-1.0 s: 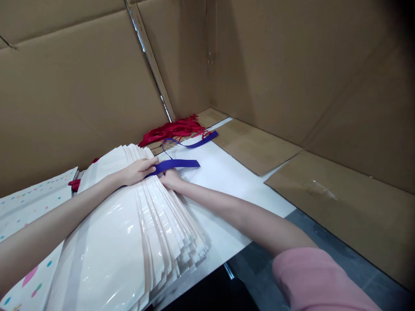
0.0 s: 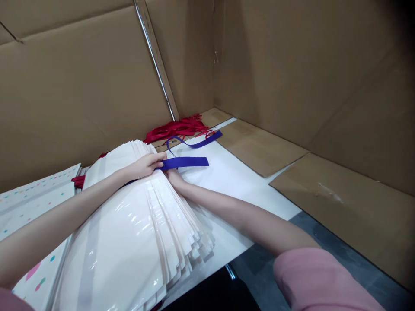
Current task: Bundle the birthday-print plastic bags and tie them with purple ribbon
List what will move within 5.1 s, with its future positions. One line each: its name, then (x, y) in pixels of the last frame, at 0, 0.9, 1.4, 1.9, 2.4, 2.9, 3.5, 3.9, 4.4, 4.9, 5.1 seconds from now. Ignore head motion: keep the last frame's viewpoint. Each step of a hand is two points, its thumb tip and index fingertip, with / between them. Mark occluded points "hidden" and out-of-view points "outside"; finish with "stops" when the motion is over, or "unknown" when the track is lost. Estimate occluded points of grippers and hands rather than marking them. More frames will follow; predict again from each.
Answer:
purple ribbon: (175, 162) (152, 141) (165, 148) (168, 155) (172, 161) (173, 157) (161, 153) (150, 157) (149, 164) (148, 164) (139, 163)
left hand: (163, 163)/(160, 167) (150, 145)/(149, 148) (161, 152)/(157, 154) (164, 159)/(160, 161) (163, 164)/(160, 166) (163, 162)/(158, 164) (162, 159)/(164, 160) (152, 160)/(159, 156) (146, 157)/(149, 158) (138, 153)/(144, 152) (128, 137)/(132, 139)
right hand: (159, 174)/(156, 172) (154, 177)/(155, 179) (155, 176)/(155, 179) (161, 173)/(166, 173) (173, 175)/(171, 171) (180, 171)/(183, 168) (171, 153)/(176, 149) (151, 153)/(151, 147) (170, 113)/(174, 117) (154, 166)/(155, 166) (147, 172)/(153, 169)

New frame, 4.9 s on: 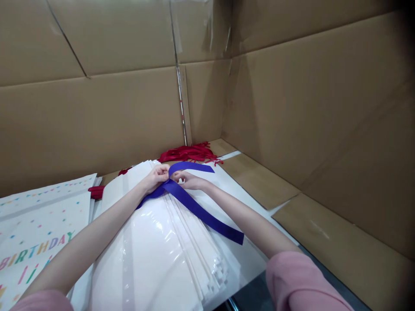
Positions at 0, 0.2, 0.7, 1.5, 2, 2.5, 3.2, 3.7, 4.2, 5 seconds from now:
purple ribbon: (171, 185) (164, 183) (173, 182) (155, 198) (149, 198) (148, 192) (137, 201) (134, 200) (142, 195) (138, 199)
stack of glossy white plastic bags: (154, 235) (154, 231) (156, 232) (159, 231) (158, 229) (157, 230) (151, 244) (152, 248) (155, 245) (151, 250)
left hand: (171, 176)/(170, 174) (164, 162)/(162, 162) (170, 167)/(165, 168) (167, 163)/(161, 164) (166, 161)/(161, 161) (175, 171)/(173, 170) (132, 197)/(140, 182) (122, 203)/(136, 194) unknown
right hand: (174, 187)/(173, 186) (169, 192)/(173, 189) (170, 184)/(171, 185) (156, 196)/(154, 198) (146, 195)/(149, 198) (144, 192)/(142, 193) (141, 195)/(144, 193) (141, 195)/(144, 192) (157, 180)/(158, 182) (153, 182)/(156, 178)

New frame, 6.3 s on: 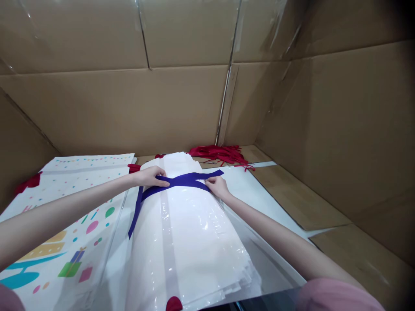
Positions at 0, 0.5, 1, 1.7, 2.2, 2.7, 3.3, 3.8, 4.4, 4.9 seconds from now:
purple ribbon: (178, 181) (178, 181) (178, 180) (172, 182) (170, 184) (171, 184) (166, 185) stops
left hand: (171, 184)/(164, 183) (173, 184)/(164, 184) (172, 184)/(163, 184) (170, 184)/(163, 184) (168, 188)/(160, 189) (167, 188)/(160, 189) (162, 182)/(153, 191) (162, 180)/(152, 191) (161, 180)/(150, 190) (157, 183)/(148, 194)
right hand: (206, 181)/(205, 183) (210, 188)/(208, 187) (205, 184)/(207, 194) (182, 175)/(183, 170) (177, 180)/(182, 176) (177, 177)/(179, 177) (176, 179)/(184, 182) (174, 177)/(183, 177) (175, 177)/(184, 178) (178, 178)/(183, 180)

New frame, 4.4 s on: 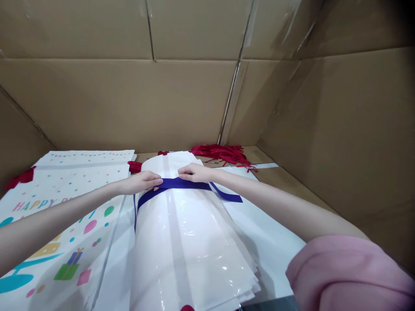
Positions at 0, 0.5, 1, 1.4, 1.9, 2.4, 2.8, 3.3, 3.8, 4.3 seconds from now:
left hand: (166, 181)/(153, 190) (161, 184)/(151, 194) (162, 184)/(152, 194) (163, 183)/(152, 193) (162, 181)/(149, 188) (167, 180)/(158, 180) (167, 182)/(158, 181) (166, 181)/(153, 179) (153, 183)/(153, 177) (169, 193)/(170, 192)
right hand: (179, 178)/(188, 178) (182, 179)/(187, 180) (187, 178)/(184, 179) (174, 183)/(179, 183) (174, 191)/(183, 186) (176, 187)/(182, 186) (180, 185)/(176, 183) (177, 181)/(172, 182) (178, 183)/(178, 188) (178, 183)/(181, 185)

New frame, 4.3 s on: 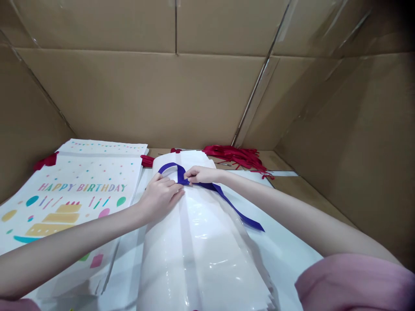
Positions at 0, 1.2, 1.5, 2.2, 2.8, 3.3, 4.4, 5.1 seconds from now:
purple ribbon: (182, 180) (186, 182) (186, 183) (185, 180) (191, 179) (184, 182) stops
left hand: (182, 191)/(182, 190) (188, 183)/(179, 189) (190, 189)/(180, 188) (192, 185)/(171, 189) (183, 190)/(179, 187) (188, 179)/(177, 187) (181, 185)/(179, 185) (180, 190)/(169, 187)

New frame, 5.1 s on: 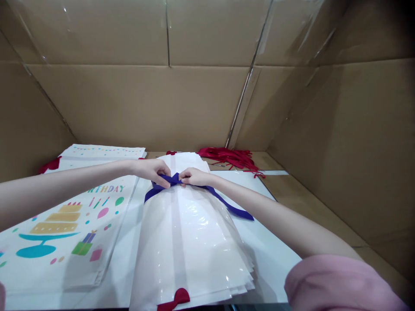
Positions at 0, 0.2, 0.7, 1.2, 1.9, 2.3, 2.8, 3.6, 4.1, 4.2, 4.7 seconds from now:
left hand: (171, 186)/(163, 185) (168, 182)/(159, 186) (154, 178)/(144, 188) (149, 181)/(139, 189) (142, 189)/(129, 192) (140, 196)/(130, 201) (140, 190)/(145, 190) (160, 175)/(158, 174) (155, 176)/(149, 180) (150, 178)/(149, 180) (141, 182)/(147, 187)
right hand: (184, 182)/(184, 187) (185, 182)/(184, 186) (184, 181)/(185, 186) (200, 179)/(210, 183) (203, 178)/(213, 182) (204, 181)/(214, 187) (206, 183)/(213, 188) (187, 182)/(193, 191) (191, 172)/(192, 180) (198, 170)/(197, 177) (203, 179)/(205, 182)

